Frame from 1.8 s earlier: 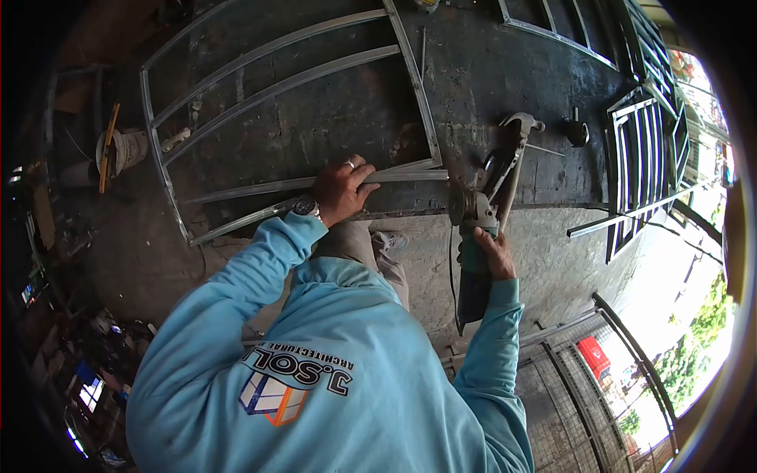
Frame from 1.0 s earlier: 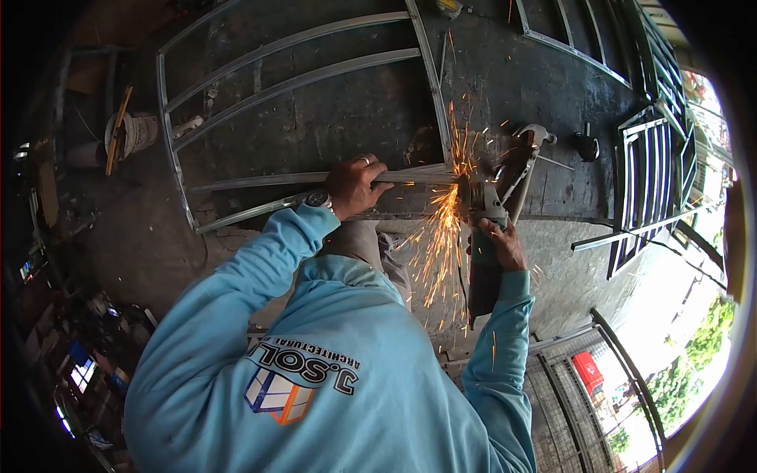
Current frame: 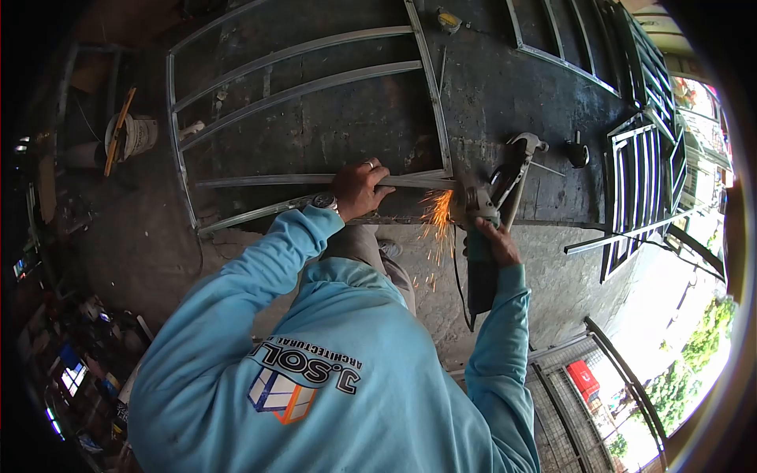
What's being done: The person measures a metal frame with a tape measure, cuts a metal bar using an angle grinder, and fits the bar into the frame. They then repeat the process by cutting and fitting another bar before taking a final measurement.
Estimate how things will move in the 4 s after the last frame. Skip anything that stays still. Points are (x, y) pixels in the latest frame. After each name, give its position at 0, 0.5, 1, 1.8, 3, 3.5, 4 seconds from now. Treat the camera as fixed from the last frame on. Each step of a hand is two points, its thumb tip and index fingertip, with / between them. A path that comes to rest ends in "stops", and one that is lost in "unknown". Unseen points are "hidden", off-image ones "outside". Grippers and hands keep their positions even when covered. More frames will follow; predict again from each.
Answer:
green angle grinder: (480, 239) (463, 316) (453, 349) (446, 344) (439, 347) stops
square metal bar: (324, 179) (312, 180) (309, 174) (301, 174) (308, 192) (324, 187) (330, 178)
left hand: (391, 190)/(385, 174) (343, 185)/(330, 166) (344, 178)/(336, 157) (346, 179)/(329, 168) (361, 197)/(330, 184) (357, 186)/(334, 171) (356, 185)/(328, 175)
right hand: (478, 221)/(474, 219) (479, 307)/(463, 295) (466, 346)/(455, 331) (456, 343)/(448, 332) (443, 342)/(440, 329) (445, 344)/(442, 328) (448, 344)/(446, 323)

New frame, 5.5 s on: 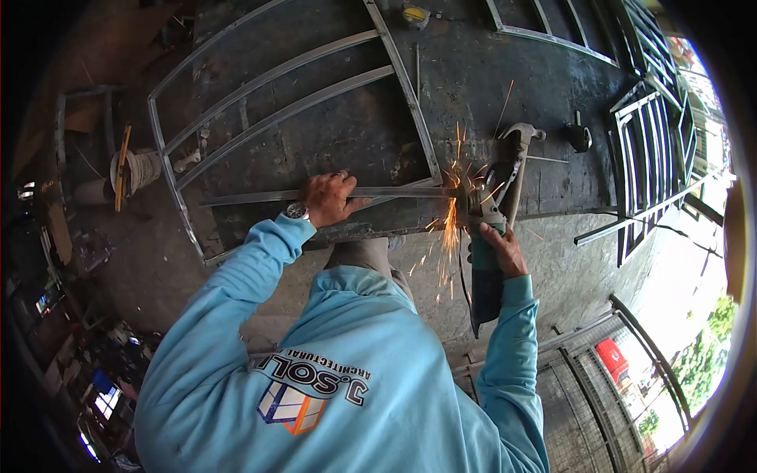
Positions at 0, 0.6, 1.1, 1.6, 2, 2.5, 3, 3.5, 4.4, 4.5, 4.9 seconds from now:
green angle grinder: (485, 246) (485, 246) (482, 266) (482, 245) (485, 240) (482, 237) (476, 258) (484, 239) (486, 230) (485, 232) (483, 250)
square metal bar: (329, 193) (325, 193) (327, 187) (327, 186) (325, 185) (325, 185) (326, 184) (329, 179) (324, 179) (324, 179) (326, 173)
left hand: (368, 201)/(346, 187) (366, 201)/(346, 187) (369, 195)/(353, 177) (364, 192)/(353, 175) (365, 192)/(354, 173) (364, 192)/(354, 172) (366, 191)/(357, 170) (362, 184)/(356, 170) (360, 186)/(355, 173) (362, 184)/(357, 171) (367, 179)/(361, 161)
right hand: (482, 225)/(483, 218) (481, 229)/(480, 220) (483, 249)/(480, 243) (479, 226)/(479, 219) (481, 220)/(482, 213) (478, 219)/(480, 213) (473, 239)/(473, 234) (482, 219)/(483, 211) (481, 209)/(481, 202) (479, 210)/(479, 208) (483, 229)/(481, 227)

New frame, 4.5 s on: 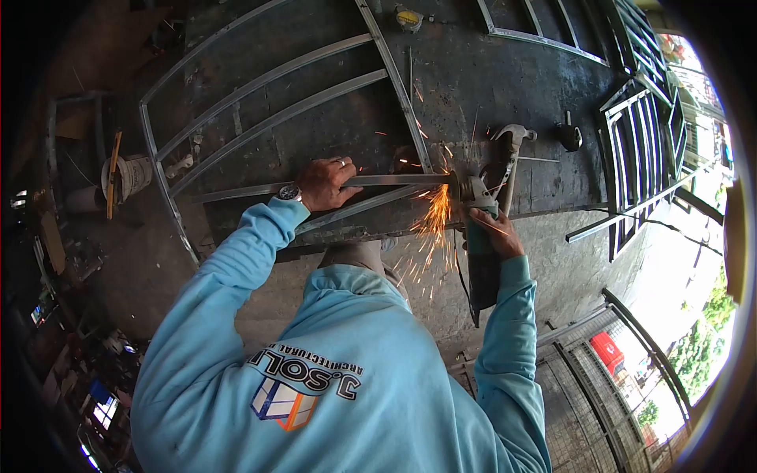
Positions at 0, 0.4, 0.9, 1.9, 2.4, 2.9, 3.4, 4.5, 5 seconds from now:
green angle grinder: (479, 232) (478, 250) (480, 234) (478, 236) (481, 224) (477, 241) (480, 286) (472, 330) (476, 335)
square metal bar: (319, 183) (320, 177) (319, 179) (322, 169) (317, 170) (314, 166) (303, 196) (303, 197) (301, 191)
left hand: (357, 188)/(351, 175) (362, 182)/(355, 165) (357, 183)/(353, 170) (356, 176)/(358, 159) (357, 176)/(358, 162) (352, 178)/(346, 161) (329, 212)/(320, 192) (318, 211)/(314, 200) (308, 211)/(309, 199)
right hand: (473, 211)/(472, 208) (477, 229)/(474, 227) (476, 212)/(475, 206) (479, 212)/(474, 213) (475, 202)/(471, 200) (473, 214)/(466, 219) (484, 271)/(465, 267) (486, 319)/(472, 306) (488, 326)/(476, 312)

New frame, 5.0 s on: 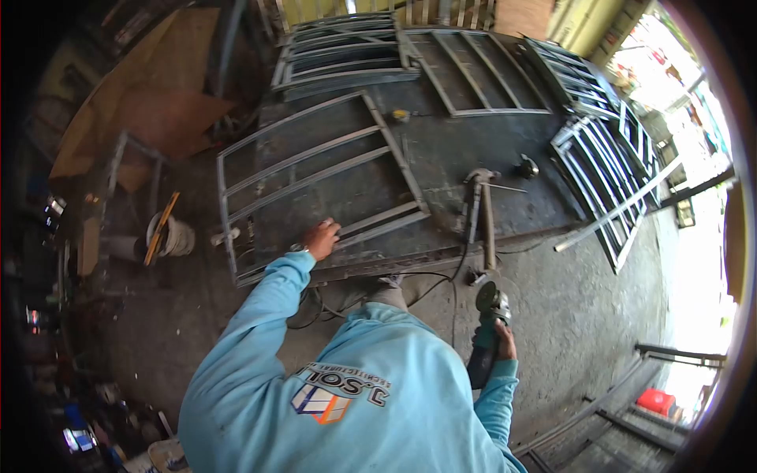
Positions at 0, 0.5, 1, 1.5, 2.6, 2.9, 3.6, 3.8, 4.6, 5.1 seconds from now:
green angle grinder: (487, 331) (509, 293) (546, 223) (547, 220) (548, 201) stops
square metal bar: (331, 238) (340, 237) (343, 237) (334, 238) (334, 238) (334, 244) (335, 242) (344, 245) (378, 237) (385, 215)
square metal bar: (307, 181) (307, 181) (307, 181) (307, 181) (307, 181) (307, 181) (309, 183) (307, 181) (310, 212) (328, 217)
rectangular metal frame: (315, 184) (315, 184) (315, 184) (315, 184) (315, 184) (310, 189) (316, 185) (321, 189) (325, 212) (332, 212)
left hand: (336, 238)/(337, 228) (335, 239)/(335, 229) (330, 239)/(327, 229) (336, 313)/(324, 301) (272, 262)/(266, 253) (274, 264)/(270, 257) (241, 252)/(238, 250) (251, 262)/(247, 263) (317, 319)/(317, 321) (309, 307)/(312, 308)
right hand: (497, 319)/(485, 318) (527, 285)/(509, 281) (559, 219)/(541, 216) (529, 224)/(529, 232) (421, 237)/(420, 233) (336, 257)/(328, 243) (339, 258)/(332, 249) (351, 271)/(353, 248) (385, 240)/(395, 229) (329, 271)/(340, 264)

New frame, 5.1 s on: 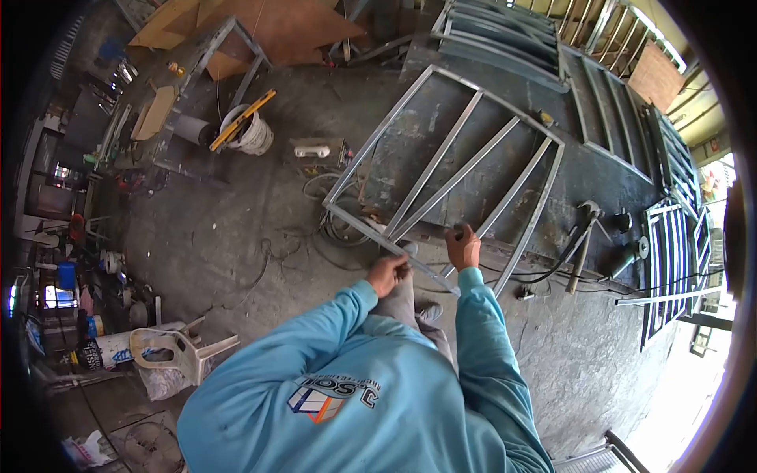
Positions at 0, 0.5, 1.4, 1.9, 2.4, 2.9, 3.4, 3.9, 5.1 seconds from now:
square metal bar: (457, 177) (464, 188) (477, 181) (478, 184) (470, 190) (477, 182) (479, 185) stops
left hand: (403, 255)/(405, 258) (389, 250)/(391, 242) (424, 262)/(423, 260) (428, 261)/(426, 262) (420, 255)/(420, 255) (430, 266)/(430, 266) (433, 263)/(433, 263) (334, 302)/(326, 301) (318, 236)/(316, 232)
right hand: (446, 229)/(455, 227) (425, 215)/(445, 217) (447, 220)/(458, 227) (446, 222)/(457, 228) (436, 231)/(447, 240) (443, 233)/(452, 236) (446, 229)/(456, 242) (471, 304)/(469, 311) (392, 413)/(393, 418)

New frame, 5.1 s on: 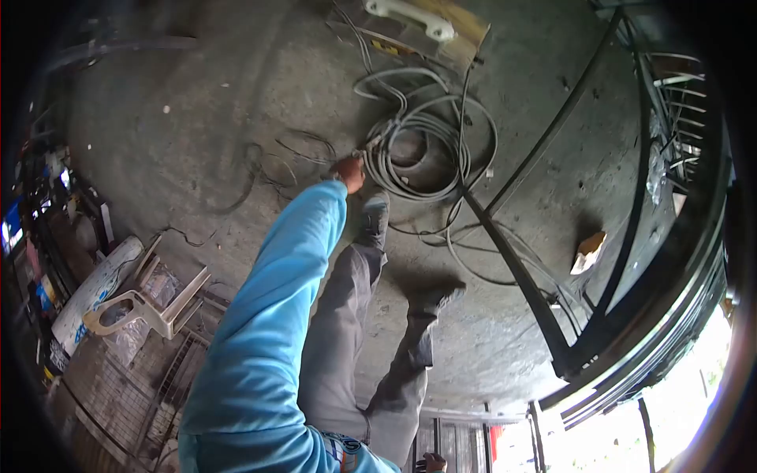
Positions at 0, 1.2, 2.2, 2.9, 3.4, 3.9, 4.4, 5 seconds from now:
welding electrode holder: (640, 387) (640, 387) (640, 387) (640, 387) (645, 369) (639, 380) (648, 365) (646, 364)
metal grounding rod with cable: (370, 144) (399, 254) hidden hidden hidden hidden hidden hidden
left hand: (362, 174)/(358, 161) (360, 319)/(363, 308) (371, 240)/(369, 229) (386, 302)/(383, 289) (413, 424)/(404, 414) (443, 393)/(436, 377) (657, 386)/(673, 371) (702, 263)/(711, 248)
right hand: (428, 449)/(425, 449) (472, 419)/(469, 416) (466, 440)/(462, 433) (612, 410)/(610, 405) (635, 370)/(634, 366) (625, 384)/(638, 379) (630, 368)/(643, 368) (624, 370)/(639, 369)

